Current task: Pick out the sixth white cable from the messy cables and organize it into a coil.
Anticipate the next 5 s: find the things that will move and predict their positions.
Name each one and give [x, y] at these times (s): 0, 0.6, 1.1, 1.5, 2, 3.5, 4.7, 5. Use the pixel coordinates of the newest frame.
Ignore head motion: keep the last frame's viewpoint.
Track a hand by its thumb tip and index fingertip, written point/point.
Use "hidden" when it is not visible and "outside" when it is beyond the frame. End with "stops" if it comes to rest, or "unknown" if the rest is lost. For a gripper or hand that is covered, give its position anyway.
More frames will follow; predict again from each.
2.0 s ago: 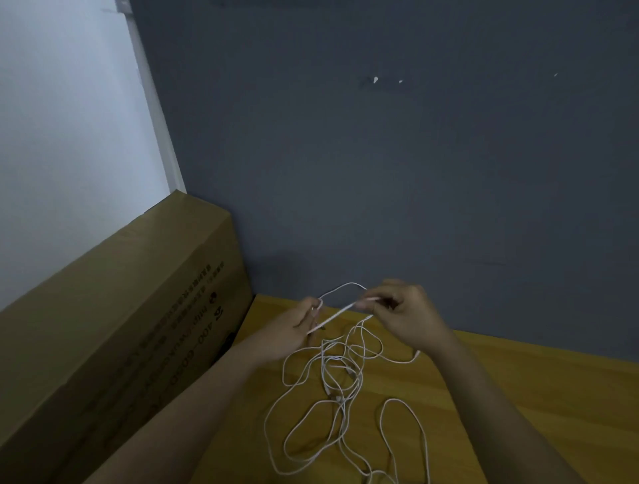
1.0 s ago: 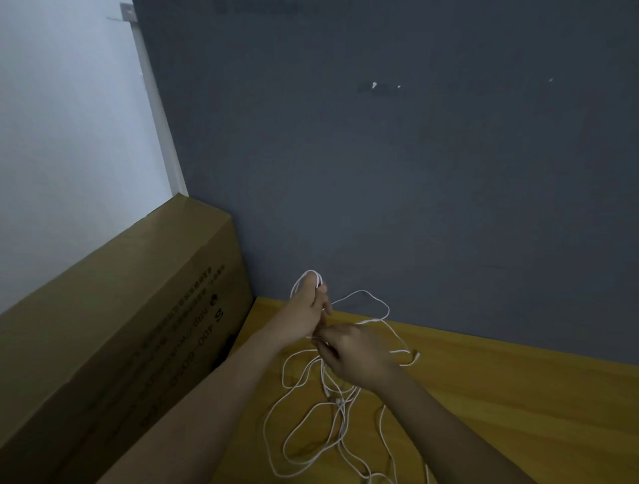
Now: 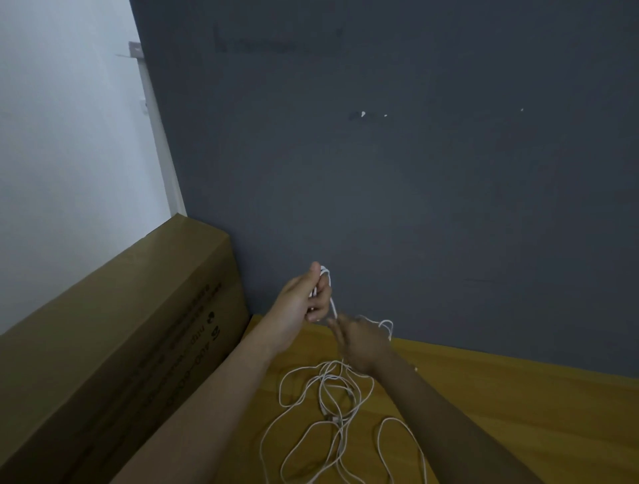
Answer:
white cable: [327, 289] [315, 314] [329, 290] [309, 278] [317, 289] [336, 292] [292, 270] [300, 292]
left hand: [319, 262]/[321, 291] [325, 312]/[313, 322] [326, 266]/[320, 292] [331, 276]/[327, 283] [332, 283]/[321, 304] [328, 265]/[339, 287] [298, 256]/[301, 268] [319, 294]/[309, 304]
right hand: [326, 319]/[329, 327] [341, 325]/[333, 321] [345, 312]/[339, 330] [319, 333]/[320, 341] [355, 288]/[347, 287] [345, 272]/[333, 289] [311, 324]/[312, 322] [324, 312]/[323, 313]

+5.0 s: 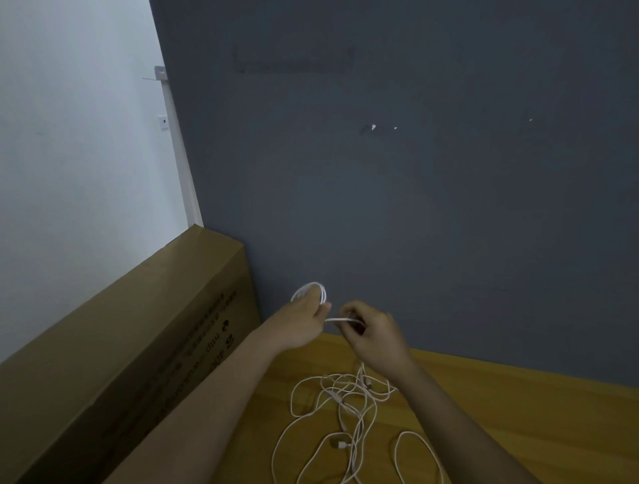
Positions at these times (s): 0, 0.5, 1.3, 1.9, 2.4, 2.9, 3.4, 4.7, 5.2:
white cable: [315, 299] [329, 311] [335, 287] [334, 298] [344, 280] [337, 259] [329, 258] [353, 309] [298, 259]
left hand: [333, 301]/[323, 311] [333, 295]/[332, 310] [327, 263]/[329, 282] [359, 294]/[339, 316] [349, 262]/[342, 280] [338, 258]/[331, 275] [327, 256]/[325, 278] [367, 304]/[345, 318] [299, 249]/[299, 270]
right hand: [338, 319]/[337, 320] [358, 332]/[357, 345] [339, 323]/[330, 332] [354, 308]/[358, 309] [368, 342]/[371, 356] [403, 268]/[393, 271] [394, 264]/[387, 275] [364, 318]/[356, 327] [398, 334]/[391, 343]

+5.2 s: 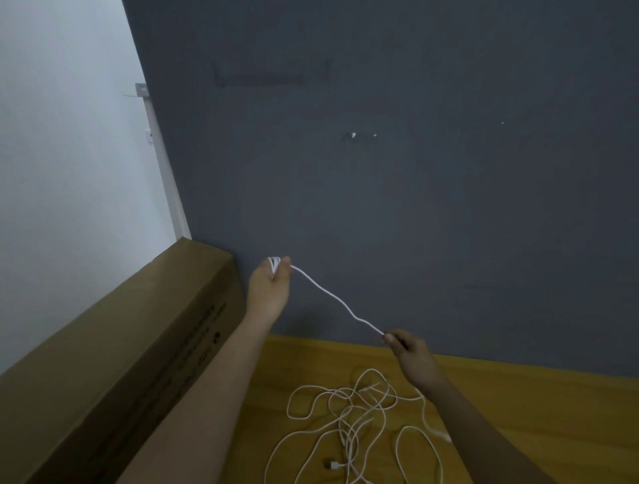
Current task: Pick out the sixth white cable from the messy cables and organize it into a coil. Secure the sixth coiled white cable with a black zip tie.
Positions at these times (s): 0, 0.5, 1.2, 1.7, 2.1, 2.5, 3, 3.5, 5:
white cable: [285, 267] [314, 262] [311, 250] [330, 286] [337, 291] [313, 253] [325, 346] [321, 331] [463, 406]
left hand: [285, 257]/[286, 278] [316, 241]/[313, 268] [314, 236]/[322, 246] [343, 265]/[340, 297] [336, 262]/[328, 287] [330, 252]/[332, 274] [328, 326]/[323, 359] [309, 302]/[309, 332] [460, 383]/[451, 394]
right hand: [387, 336]/[380, 346] [383, 304]/[384, 309] [363, 345]/[350, 333] [355, 279]/[352, 276] [358, 283]/[351, 290] [336, 337]/[329, 343] [353, 320]/[349, 314] [366, 343]/[358, 367] [493, 398]/[472, 403]

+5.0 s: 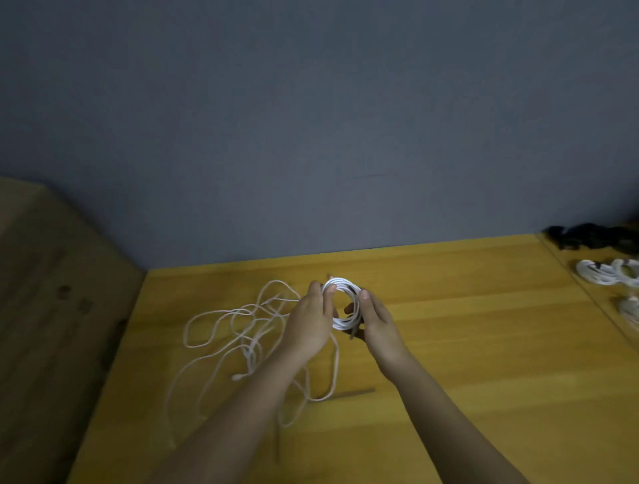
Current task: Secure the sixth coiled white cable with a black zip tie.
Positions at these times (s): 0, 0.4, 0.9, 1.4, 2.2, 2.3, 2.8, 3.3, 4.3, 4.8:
white cable: [341, 303] [482, 287] [560, 295] outside outside outside outside outside outside outside
left hand: [338, 282]/[334, 294] [484, 275]/[476, 291] [559, 282]/[557, 290] outside outside outside outside outside outside outside
right hand: [368, 289]/[350, 299] [498, 270]/[485, 272] [579, 280]/[562, 285] outside outside outside outside outside outside outside

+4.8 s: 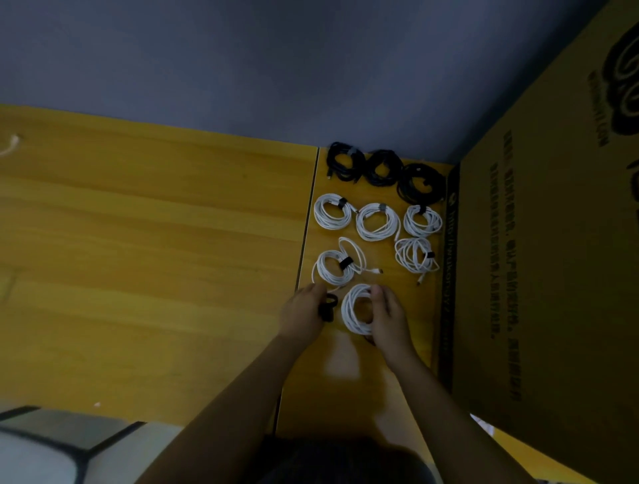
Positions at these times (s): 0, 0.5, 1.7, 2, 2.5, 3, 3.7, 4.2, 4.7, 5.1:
white cable: [360, 308] [334, 302] [344, 285] [329, 290] [325, 297] [321, 292] [310, 298] [312, 314] [313, 307] [315, 302]
black cable tie: [327, 307] hidden [313, 273] [297, 268] [300, 272] [314, 266] [303, 270] [305, 271] [315, 268] [321, 258]
left hand: [323, 305]/[321, 299] [334, 293]/[325, 293] [312, 259]/[311, 255] [308, 269]/[302, 272] [308, 271]/[303, 278] [308, 264]/[312, 250] [303, 263]/[319, 263] [305, 268]/[313, 290] [318, 273]/[320, 257] [314, 269]/[320, 250]
right hand: [373, 287]/[361, 290] [347, 275]/[332, 279] [358, 256]/[345, 267] [334, 256]/[322, 265] [328, 260]/[318, 275] [331, 253]/[318, 257] [314, 284]/[304, 276] [315, 267]/[304, 267] [312, 262]/[313, 254] [316, 251]/[317, 248]

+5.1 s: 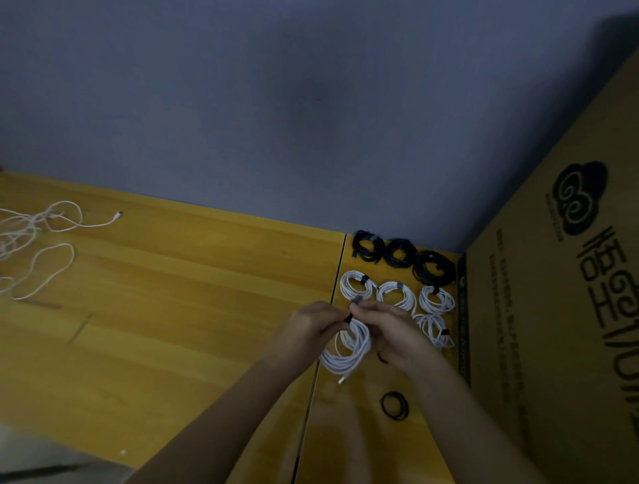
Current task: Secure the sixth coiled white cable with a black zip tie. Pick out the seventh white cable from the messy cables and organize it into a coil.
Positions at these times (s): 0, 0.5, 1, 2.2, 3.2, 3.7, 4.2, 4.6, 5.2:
white cable: [345, 348] [339, 346] [327, 339] [314, 266] [336, 242] [336, 244] [336, 244] hidden hidden
black cable tie: [351, 312] [340, 316] [331, 319] [311, 250] [338, 234] [338, 236] [338, 236] hidden hidden
loose white cable: [28, 234] [28, 234] [28, 234] [28, 234] [28, 234] [28, 234] [28, 234] [28, 234] [21, 246]
left hand: [345, 322]/[350, 309] [342, 319]/[342, 320] [326, 312]/[329, 309] [312, 249]/[309, 255] [292, 236]/[296, 235] [237, 232]/[239, 230] [38, 220]/[37, 216] outside [10, 200]/[16, 196]
right hand: [346, 309]/[347, 307] [346, 307]/[341, 308] [340, 315]/[327, 309] [322, 263]/[325, 250] [332, 252]/[337, 244] [304, 255]/[307, 250] [152, 233]/[151, 228] [68, 221]/[71, 218] [88, 216]/[106, 227]

